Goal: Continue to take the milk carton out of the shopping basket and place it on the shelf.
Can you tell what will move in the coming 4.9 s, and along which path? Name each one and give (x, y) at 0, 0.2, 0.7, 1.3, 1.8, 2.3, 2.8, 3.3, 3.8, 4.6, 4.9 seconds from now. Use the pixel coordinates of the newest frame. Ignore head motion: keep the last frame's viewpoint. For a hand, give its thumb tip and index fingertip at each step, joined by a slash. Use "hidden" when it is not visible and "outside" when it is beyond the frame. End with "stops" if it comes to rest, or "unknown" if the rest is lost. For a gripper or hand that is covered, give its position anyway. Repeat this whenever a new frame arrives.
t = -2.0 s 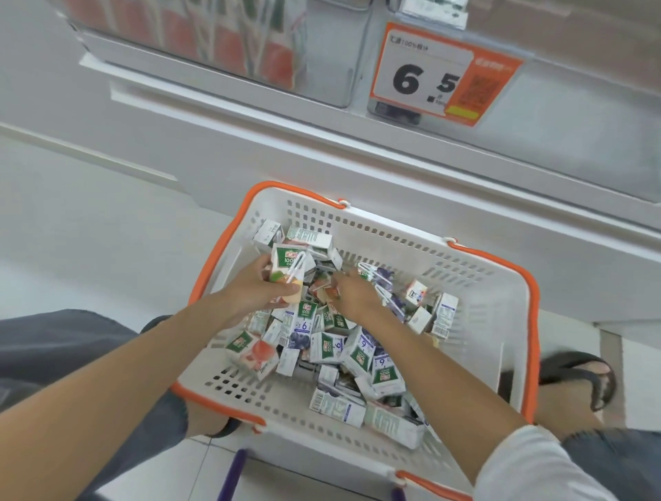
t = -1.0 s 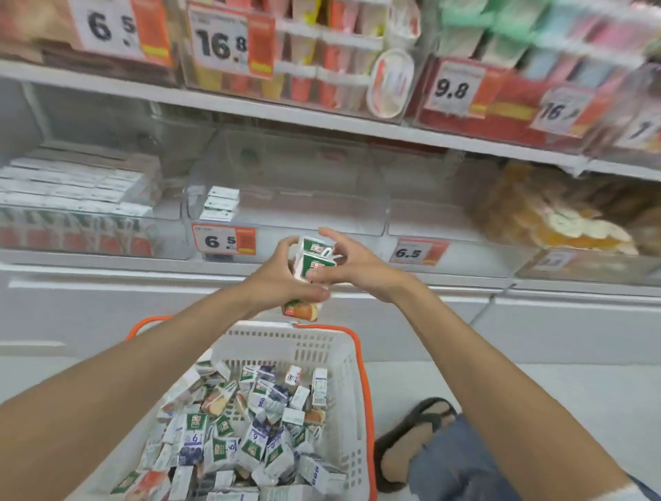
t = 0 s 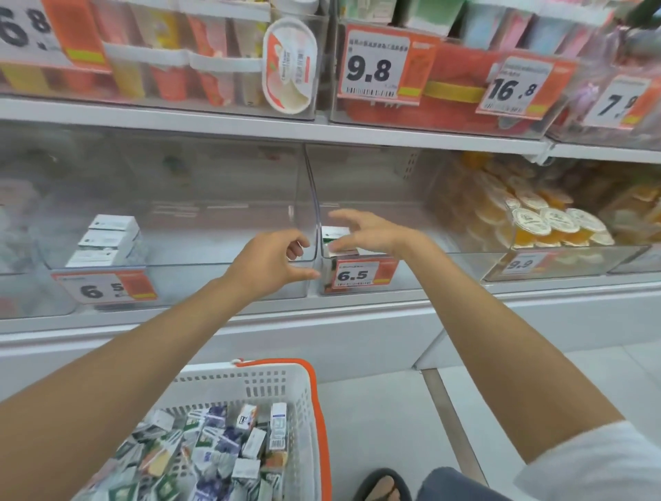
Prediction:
grape juice carton: hidden hidden hidden hidden (119, 488) (120, 477) (77, 399) (134, 201) (146, 236) (119, 210) (119, 210)
grape juice carton: hidden hidden hidden hidden outside (208, 466) (112, 398) (148, 209) (158, 260) (135, 263) (135, 263)
left hand: (320, 275)/(307, 249) (293, 279)/(282, 266) (117, 493)/(112, 477) outside/(179, 462) outside/(125, 471) (124, 491)/(119, 465) (112, 425)/(123, 370) (91, 276)/(17, 178) (105, 281)/(34, 189) (98, 289)/(36, 228) (119, 437)/(117, 397)
right hand: (328, 249)/(326, 220) (325, 241)/(326, 229) outside/(228, 490) (185, 466)/(196, 466) outside/(184, 496) (201, 494)/(202, 453) (95, 386)/(97, 355) (135, 219)/(164, 174) (138, 233)/(148, 238) (133, 224)/(123, 212) (180, 406)/(172, 404)

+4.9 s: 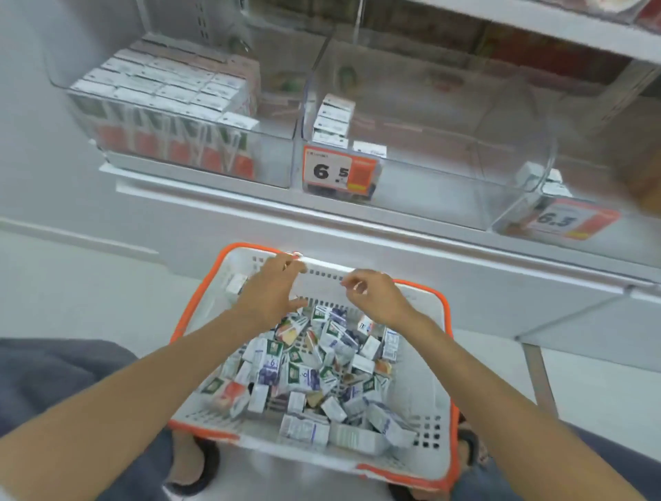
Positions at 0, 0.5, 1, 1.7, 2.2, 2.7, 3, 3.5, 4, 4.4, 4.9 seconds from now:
grape juice carton: (271, 362) (271, 362) (242, 332) (319, 255) (427, 75) (366, 122) stops
grape juice carton: hidden hidden (274, 353) (338, 270) (407, 103) (363, 136) stops
left hand: (306, 299)/(304, 268) (241, 339)/(253, 326) (256, 333)/(251, 316) (341, 295)/(324, 230) (346, 161)/(298, 54) (338, 165)/(299, 71) (334, 164)/(295, 70) (310, 289)/(306, 254) (291, 328)/(284, 314) (285, 348)/(282, 329) (284, 342)/(278, 321)
right hand: (350, 292)/(342, 288) (289, 373)/(301, 352) (268, 367)/(274, 336) (327, 275)/(327, 234) (397, 109)/(430, 60) (352, 146)/(371, 118) (340, 144)/(359, 118) (345, 270)/(338, 259) (323, 343)/(339, 337) (317, 334)/(328, 306) (316, 320)/(332, 303)

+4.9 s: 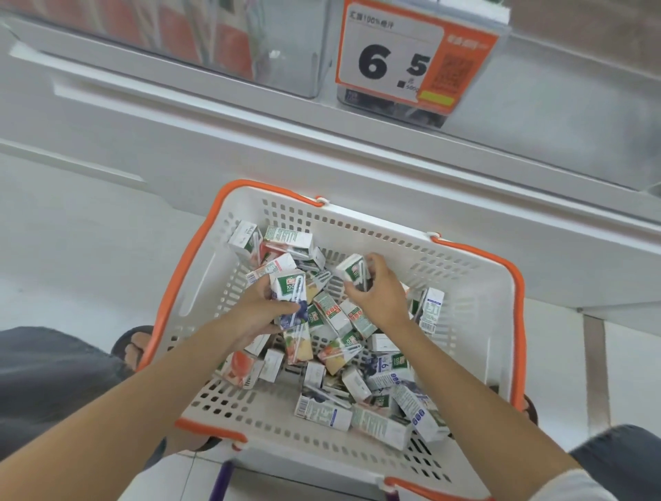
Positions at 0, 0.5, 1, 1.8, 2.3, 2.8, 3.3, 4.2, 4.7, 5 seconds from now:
grape juice carton: (290, 300) (355, 222) outside outside outside stops
grape juice carton: (355, 273) (380, 261) outside (512, 74) stops
orange juice carton: hidden hidden hidden hidden hidden hidden (324, 284) (430, 243) outside outside
orange juice carton: hidden hidden hidden hidden hidden hidden (359, 319) (447, 235) outside outside
left hand: (302, 312)/(294, 284) (384, 282)/(380, 197) (484, 13)/outside (448, 46)/outside (423, 51)/outside (278, 290)/(277, 268) (331, 298)/(317, 270) (473, 280)/(429, 232) outside outside
right hand: (342, 282)/(362, 260) (360, 237)/(361, 179) outside outside outside (334, 318)/(343, 294) (348, 256)/(336, 258) (462, 227)/(456, 193) outside outside

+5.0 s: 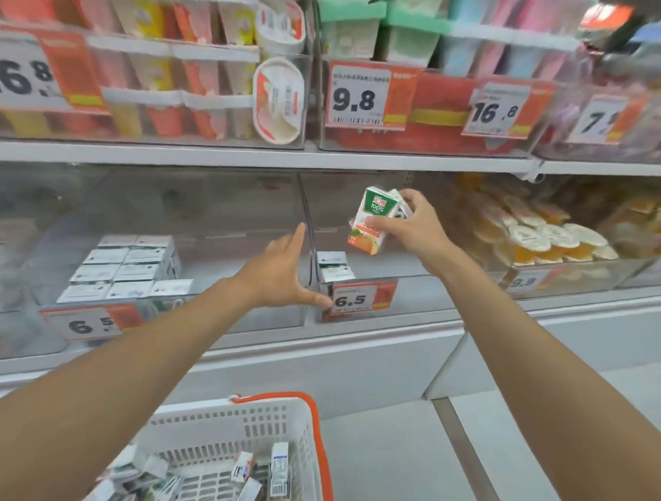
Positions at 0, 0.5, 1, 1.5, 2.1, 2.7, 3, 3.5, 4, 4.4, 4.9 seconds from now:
orange juice carton: (397, 210) (324, 232) stops
orange juice carton: (373, 220) (325, 249) stops
orange juice carton: hidden hidden hidden hidden outside outside (123, 494) (52, 430) (193, 307) (399, 217) (360, 258)
orange juice carton: hidden hidden hidden hidden outside outside (146, 491) (58, 453) (197, 339) (388, 242) (370, 275)
left hand: (336, 307)/(302, 224) (335, 308)/(309, 220) (337, 306)/(308, 221) (245, 369)/(237, 352) outside outside/(120, 498) (124, 477)/(120, 473) (46, 444)/(112, 424) (220, 393)/(219, 303) (322, 308)/(303, 253) (314, 294)/(309, 263)
right hand: (367, 225)/(388, 199) (316, 244)/(314, 234) (318, 252)/(315, 249) (258, 351)/(256, 346) outside/(226, 498) outside/(236, 459) (172, 498)/(162, 452) (99, 420)/(92, 384) (197, 350)/(210, 282) (377, 252)/(398, 213) (359, 277)/(352, 257)

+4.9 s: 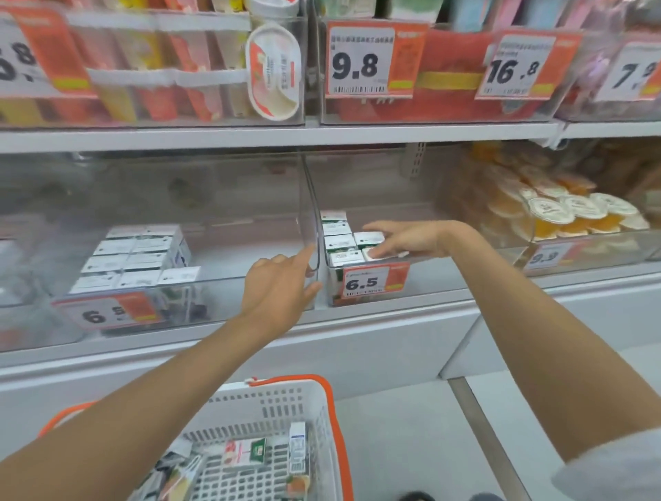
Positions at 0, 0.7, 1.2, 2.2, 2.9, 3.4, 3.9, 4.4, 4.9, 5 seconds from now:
peach juice carton: (244, 452) (244, 452) (224, 473) outside (270, 296) (283, 243) (260, 246) (4, 235) (4, 275) (9, 276)
orange juice carton: outside outside outside outside (352, 238) (369, 217) hidden hidden hidden hidden
left hand: (323, 276)/(317, 245) (140, 493)/(148, 468) outside outside/(136, 496) (275, 309)/(262, 279) (291, 241)/(282, 226) (262, 249)/(238, 219) outside outside outside
right hand: (368, 258)/(361, 238) (250, 469)/(253, 440) (231, 494)/(234, 454) outside (363, 237)/(359, 228) (372, 220)/(364, 208) (238, 223)/(236, 191) outside outside outside

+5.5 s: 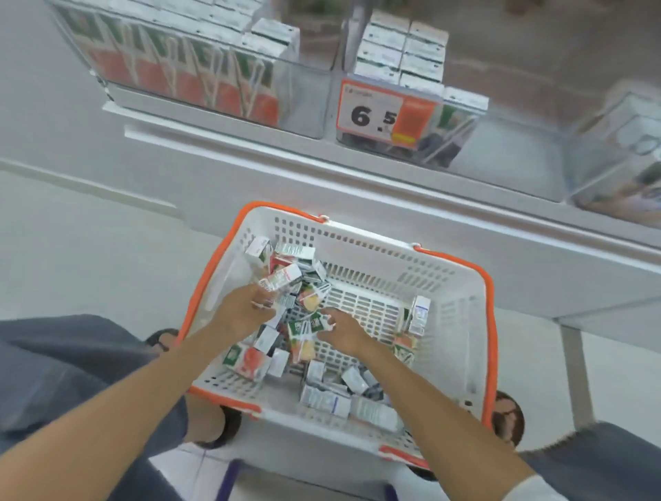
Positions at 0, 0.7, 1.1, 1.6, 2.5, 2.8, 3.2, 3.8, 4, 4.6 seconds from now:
orange juice carton: (302, 340) (298, 315) (274, 303) (271, 288) (510, 251) outside outside outside stops
orange juice carton: (313, 295) (313, 297) (313, 298) (310, 307) (542, 229) outside outside outside outside (657, 109)
left hand: (271, 314)/(268, 304) (306, 320)/(300, 298) (283, 307)/(272, 289) (280, 294)/(267, 278) (542, 285)/(516, 225) outside outside outside (659, 184)/outside outside
right hand: (317, 333)/(320, 311) (319, 276)/(321, 275) (310, 300)/(326, 290) (316, 293)/(324, 298) (538, 245)/(531, 185) outside outside outside outside/(655, 99) (648, 96)/(641, 103)

